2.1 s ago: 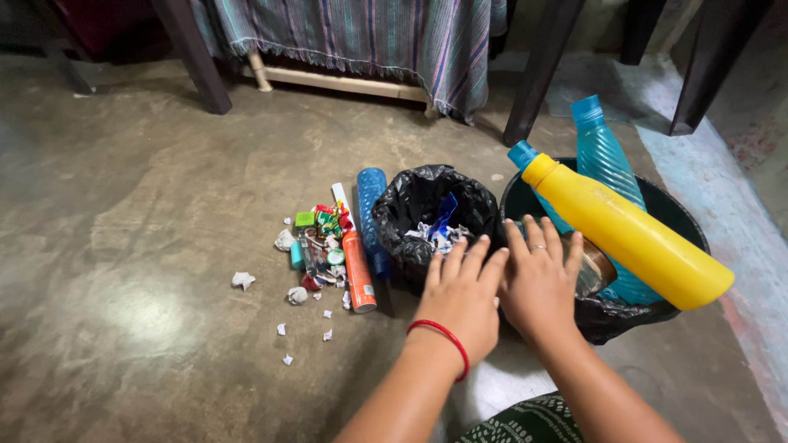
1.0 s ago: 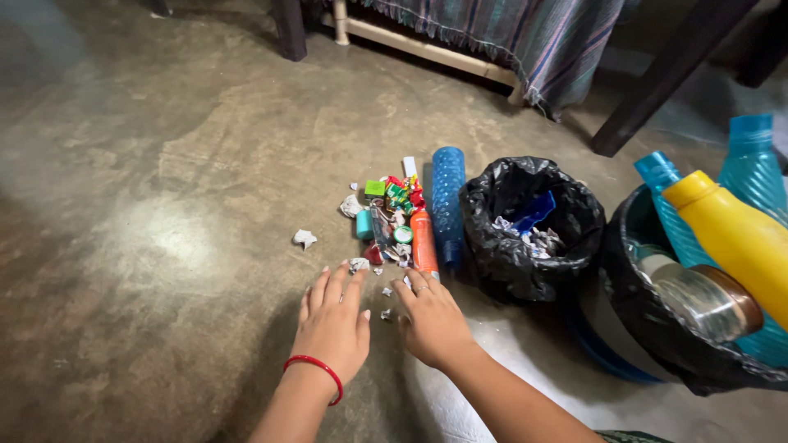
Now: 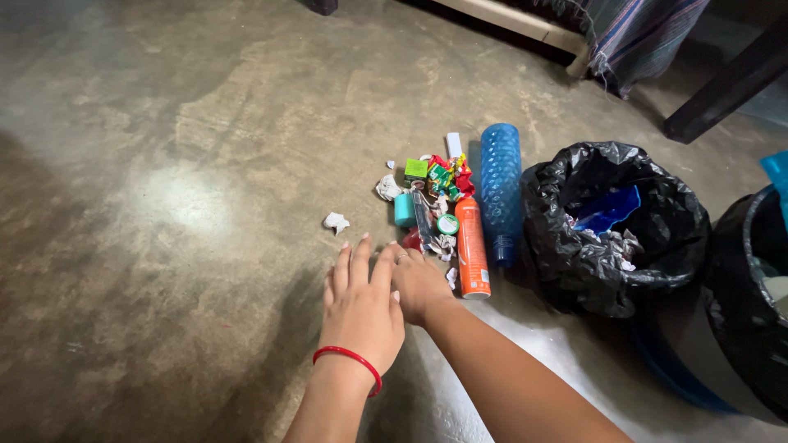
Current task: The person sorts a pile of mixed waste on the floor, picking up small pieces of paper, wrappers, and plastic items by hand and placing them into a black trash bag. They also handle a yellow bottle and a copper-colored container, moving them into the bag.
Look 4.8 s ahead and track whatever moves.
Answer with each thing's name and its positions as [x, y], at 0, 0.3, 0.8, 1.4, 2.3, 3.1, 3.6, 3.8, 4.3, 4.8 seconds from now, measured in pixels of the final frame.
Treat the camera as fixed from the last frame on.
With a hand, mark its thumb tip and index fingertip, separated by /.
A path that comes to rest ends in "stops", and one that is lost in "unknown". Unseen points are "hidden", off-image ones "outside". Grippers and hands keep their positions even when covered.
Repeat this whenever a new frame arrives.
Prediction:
small white paper scrap: [429, 313] [429, 313] [429, 313] [429, 313] [429, 313] hidden hidden hidden [487, 277] hidden
left hand: [392, 296]/[390, 243] [394, 298]/[391, 241] [403, 289]/[404, 240] [446, 286]/[459, 233] [422, 293]/[433, 242] [408, 308]/[413, 257] [399, 307]/[407, 256] [398, 307]/[407, 257] [393, 284]/[399, 236] [417, 267]/[419, 209]
right hand: [393, 296]/[380, 259] [398, 300]/[391, 277] [418, 290]/[409, 271] [540, 254]/[560, 214] [497, 279]/[520, 227] [427, 325]/[415, 304] [435, 328]/[423, 320] [438, 326]/[432, 321] [474, 272]/[466, 261] [536, 237]/[574, 185]

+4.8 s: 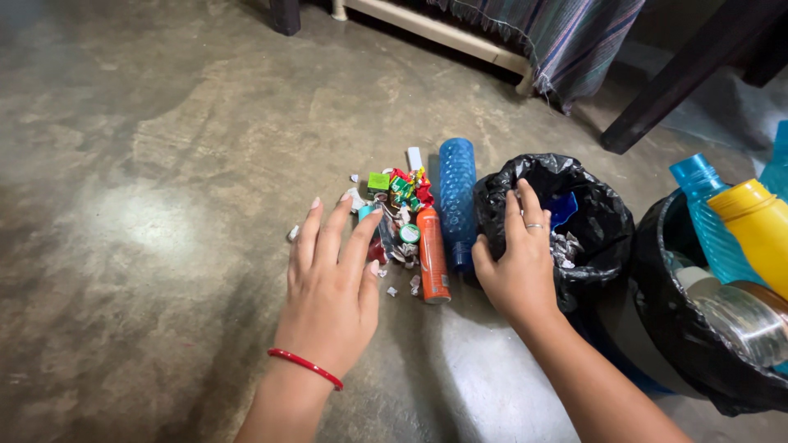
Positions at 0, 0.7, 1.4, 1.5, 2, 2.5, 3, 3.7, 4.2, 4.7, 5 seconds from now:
small white paper scrap: [392, 292] [392, 292] hidden hidden hidden hidden [411, 289] hidden hidden hidden hidden
left hand: [371, 268]/[371, 215] [367, 276]/[366, 226] [362, 305]/[360, 252] [360, 307]/[357, 255] [357, 315]/[352, 263] [358, 319]/[353, 270] [364, 283]/[348, 236] [378, 270]/[353, 215] [379, 273]/[353, 219] [355, 305]/[331, 238] [317, 316]/[311, 256]
right hand: [482, 240]/[512, 192] [456, 262]/[472, 207] [395, 321]/[386, 280] [396, 323]/[383, 283] [396, 313]/[385, 295] [399, 312]/[397, 310] [395, 280]/[394, 270] [480, 246]/[518, 204] [475, 253]/[512, 207] [413, 286]/[413, 244] [366, 329]/[349, 292]

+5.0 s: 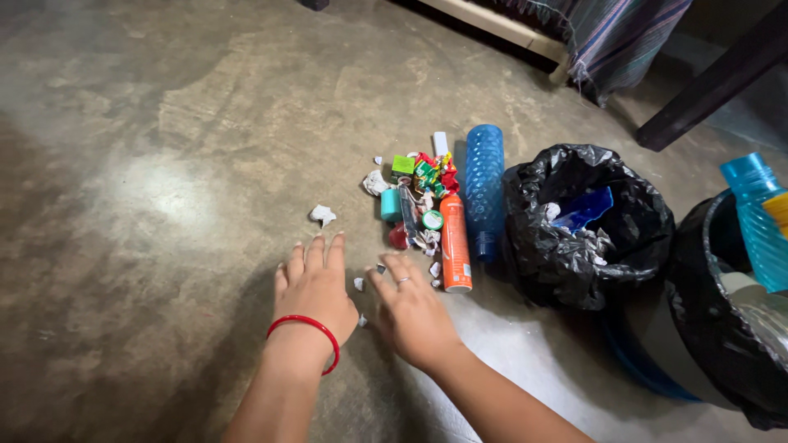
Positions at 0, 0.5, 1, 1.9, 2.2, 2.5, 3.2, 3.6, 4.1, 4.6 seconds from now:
small white paper scrap: [362, 320] hidden hidden hidden [535, 209] [558, 207] hidden hidden hidden hidden
left hand: [340, 295]/[336, 234] [345, 301]/[337, 248] [344, 301]/[338, 249] [377, 262]/[372, 210] [382, 262]/[381, 206] [382, 264]/[384, 210] [370, 272]/[379, 219] [350, 278]/[354, 219] [335, 291]/[340, 232] [343, 296]/[343, 237]
right hand: [388, 311]/[372, 273] [363, 335]/[346, 316] [379, 335]/[366, 324] [470, 230]/[468, 218] [530, 216]/[530, 200] [556, 213]/[556, 199] [509, 229]/[522, 196] [426, 271]/[422, 230] [370, 310]/[351, 276] [368, 317]/[348, 293]

